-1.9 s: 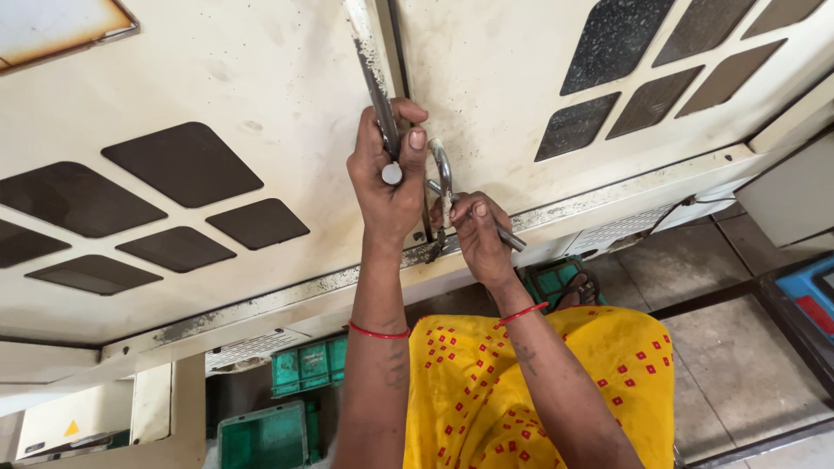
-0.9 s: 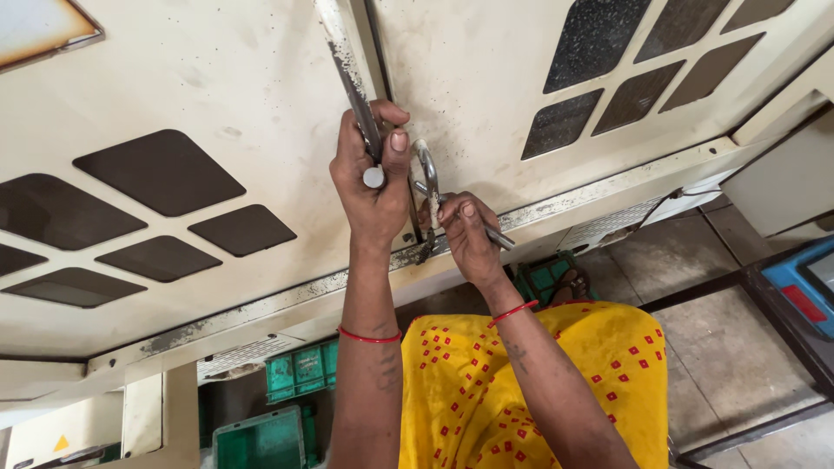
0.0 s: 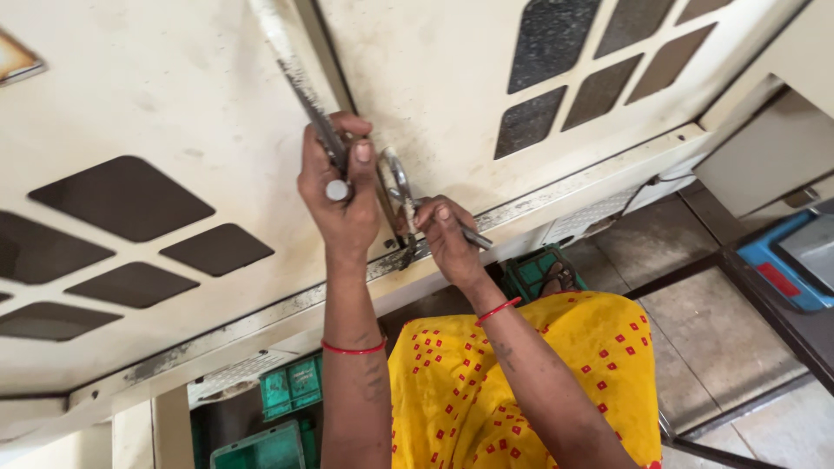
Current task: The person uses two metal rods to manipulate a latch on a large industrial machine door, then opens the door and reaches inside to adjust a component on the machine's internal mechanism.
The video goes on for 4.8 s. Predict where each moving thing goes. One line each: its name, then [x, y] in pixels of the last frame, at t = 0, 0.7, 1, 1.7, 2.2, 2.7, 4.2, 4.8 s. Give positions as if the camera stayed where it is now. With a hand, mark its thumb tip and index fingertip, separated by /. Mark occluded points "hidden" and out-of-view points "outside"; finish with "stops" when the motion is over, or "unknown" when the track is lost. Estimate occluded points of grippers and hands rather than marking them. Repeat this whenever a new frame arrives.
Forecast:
plain steel rod: [340, 191] [350, 188] [348, 177] [357, 185] [344, 185] [335, 189] [329, 176] [330, 178]
plain steel rod: [446, 221] [464, 222] [470, 220] [468, 224] [458, 223] [456, 221] stops
left hand: [365, 139]/[360, 130] [392, 136]/[367, 125] [385, 135]/[370, 140] [396, 132]/[379, 129] [383, 139]/[365, 131] [371, 140]/[358, 131] [363, 126]/[361, 121] [362, 129]/[360, 121]
right hand: [445, 208]/[423, 221] [460, 206]/[425, 222] [462, 202]/[430, 224] [463, 205]/[431, 224] [454, 206]/[421, 220] [449, 205]/[418, 221] stops

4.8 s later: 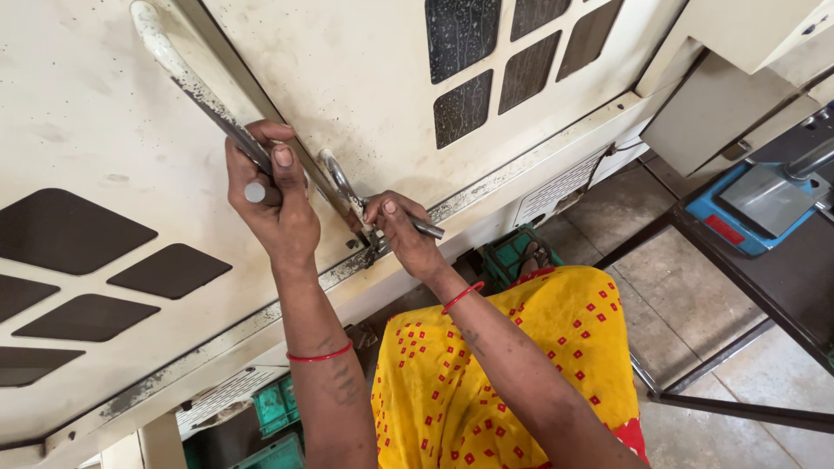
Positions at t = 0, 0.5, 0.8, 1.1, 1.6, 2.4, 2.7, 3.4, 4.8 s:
plain steel rod: [401, 219] [402, 218] [404, 218] [403, 219] [404, 218] [405, 217] [403, 218] [406, 221] [373, 196]
right hand: [392, 202]/[372, 221] [392, 201]/[372, 218] [391, 200]/[372, 218] [391, 200]/[374, 218] [392, 198]/[372, 216] [393, 200]/[374, 216] [392, 201]/[373, 217] [391, 203]/[372, 219] [344, 187]/[348, 214]

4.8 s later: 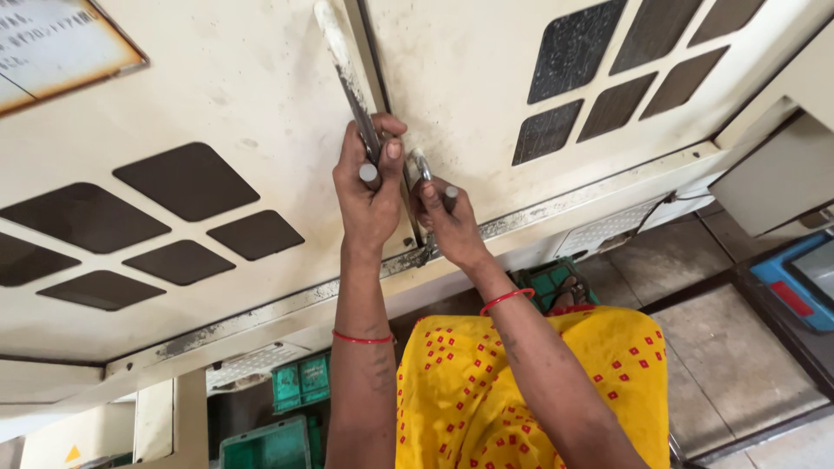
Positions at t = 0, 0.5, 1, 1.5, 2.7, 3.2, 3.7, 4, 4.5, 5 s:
cream sliding door with warning label: [189, 169] [189, 169] [189, 169] [189, 169] [175, 159] [120, 191] outside outside outside outside
cream sliding door with latch handle: [547, 98] [547, 98] [547, 98] [547, 98] [579, 75] [591, 78] [573, 92] [649, 91] [637, 184] hidden
plain steel rod: [370, 176] [366, 176] [367, 170] [364, 168] [368, 165] [301, 185] [104, 297] outside [10, 455] [87, 226]
plain steel rod: [448, 198] [450, 203] [449, 207] [450, 208] [451, 211] [449, 208] [482, 203] [604, 166] [469, 254] [340, 338]
left hand: [397, 139]/[396, 131] [392, 134]/[394, 131] [390, 131]/[394, 127] [390, 128]/[395, 124] [398, 131]/[402, 127] [333, 157]/[341, 154] [83, 246]/[100, 252] outside outside [91, 214]/[69, 192]
right hand: [426, 184]/[420, 209] [422, 194]/[416, 211] [419, 199]/[414, 209] [421, 199]/[409, 205] [421, 199]/[412, 204] [423, 198]/[422, 209] [461, 189]/[459, 195] [589, 147]/[583, 159] [646, 230]/[631, 222] [359, 333]/[336, 317]

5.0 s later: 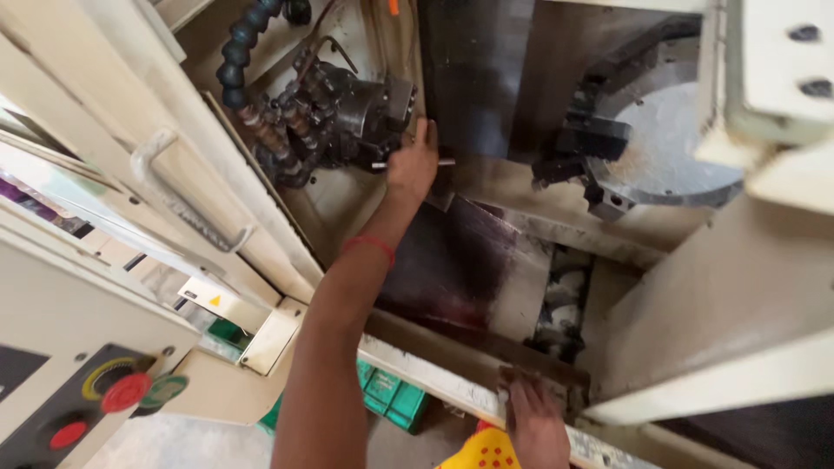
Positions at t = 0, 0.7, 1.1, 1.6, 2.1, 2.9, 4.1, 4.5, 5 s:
plain steel rod: [412, 164] [409, 319] [401, 318] [405, 318] [402, 325] [397, 300] outside outside outside
plain steel rod: [506, 397] [458, 211] [439, 136] hidden hidden [424, 128] hidden hidden hidden
shiny machined steel rods: hidden [419, 314] [408, 304] [410, 301] [408, 306] [402, 294] outside [736, 365] [659, 456]
left hand: [421, 160]/[422, 137] [411, 323]/[422, 303] [404, 317]/[404, 297] [401, 325]/[406, 294] [399, 326]/[404, 296] [398, 299]/[400, 289] outside [758, 370]/[752, 378] [651, 464]/[670, 446]
right hand: [513, 401]/[507, 372] [497, 294]/[520, 271] [454, 139]/[476, 137] [423, 126]/[452, 118] [405, 156]/[435, 143] [415, 203]/[438, 167] outside/[766, 458] outside [798, 404]/[797, 351]

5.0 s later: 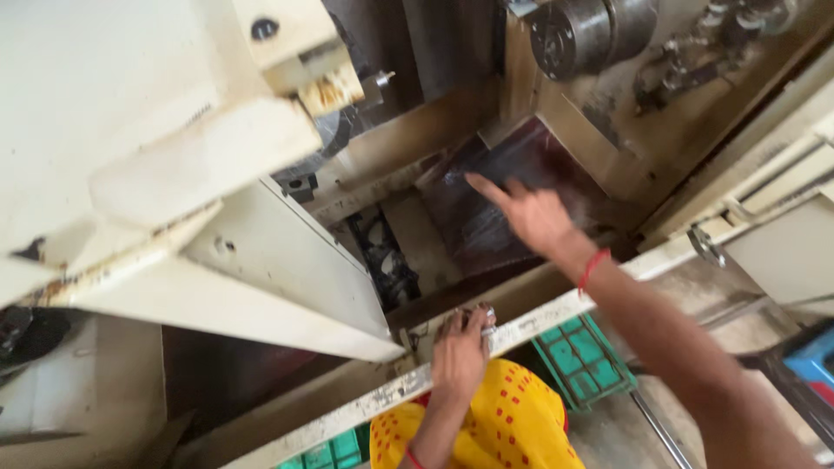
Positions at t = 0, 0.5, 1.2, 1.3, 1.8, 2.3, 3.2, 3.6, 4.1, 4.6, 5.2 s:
cream sliding door with latch handle: [769, 163] [769, 163] [769, 163] [769, 163] [769, 163] [769, 163] [769, 163] [769, 163] [769, 163] [618, 222] [476, 277]
plain steel rod: [541, 157] [538, 47] hidden hidden hidden hidden [490, 41] [490, 41] [490, 41] [490, 41] hidden
shiny machined steel rods: [485, 323] [484, 316] [480, 320] [478, 321] [477, 320] [474, 321] [472, 303] [464, 296] [484, 301] [499, 349] outside
left hand: [486, 334]/[484, 309] [483, 331]/[478, 304] [476, 336]/[474, 311] [475, 336]/[472, 312] [474, 335]/[470, 313] [474, 335]/[470, 306] [471, 310]/[466, 299] [462, 311]/[456, 288] [484, 316]/[478, 296] [498, 358]/[493, 339] outside/[283, 467]
right hand: [512, 204]/[477, 174] [500, 78]/[460, 69] [568, 64]/[501, 70] [569, 64]/[500, 72] [556, 68]/[509, 53] [565, 68]/[520, 60] [402, 90]/[406, 76] [383, 84]/[389, 82] [592, 90]/[597, 102] unknown

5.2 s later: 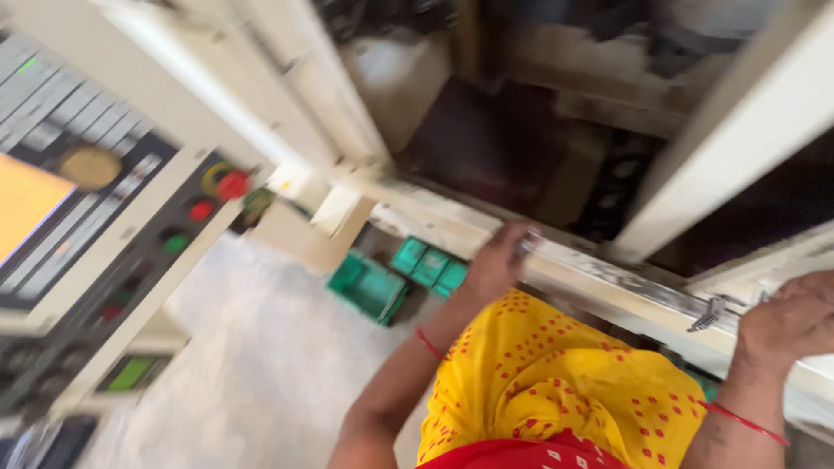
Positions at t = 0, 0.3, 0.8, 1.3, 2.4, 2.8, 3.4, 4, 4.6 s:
cream sliding door with warning label: [274, 78] [274, 78] [274, 78] [287, 16] [577, 116] [577, 116] [577, 116] hidden hidden
cream sliding door with latch handle: [782, 271] [697, 242] [715, 241] [824, 224] [830, 156] stops
shiny machined steel rods: [526, 244] [325, 231] [250, 224] [338, 33] [774, 204] [735, 371] outside hidden hidden
left hand: [534, 247]/[533, 227] [336, 225]/[297, 196] [263, 220]/[214, 197] [359, 10]/[361, 12] [824, 218]/[812, 225] [790, 361]/[783, 365] [703, 400]/[715, 394] [651, 362]/[658, 357] [652, 342]/[662, 337]
right hand: [809, 284]/[781, 299] [711, 254]/[706, 263] [737, 247]/[721, 263] [773, 242]/[757, 239] [758, 264]/[797, 251] [712, 394]/[705, 379] outside outside outside

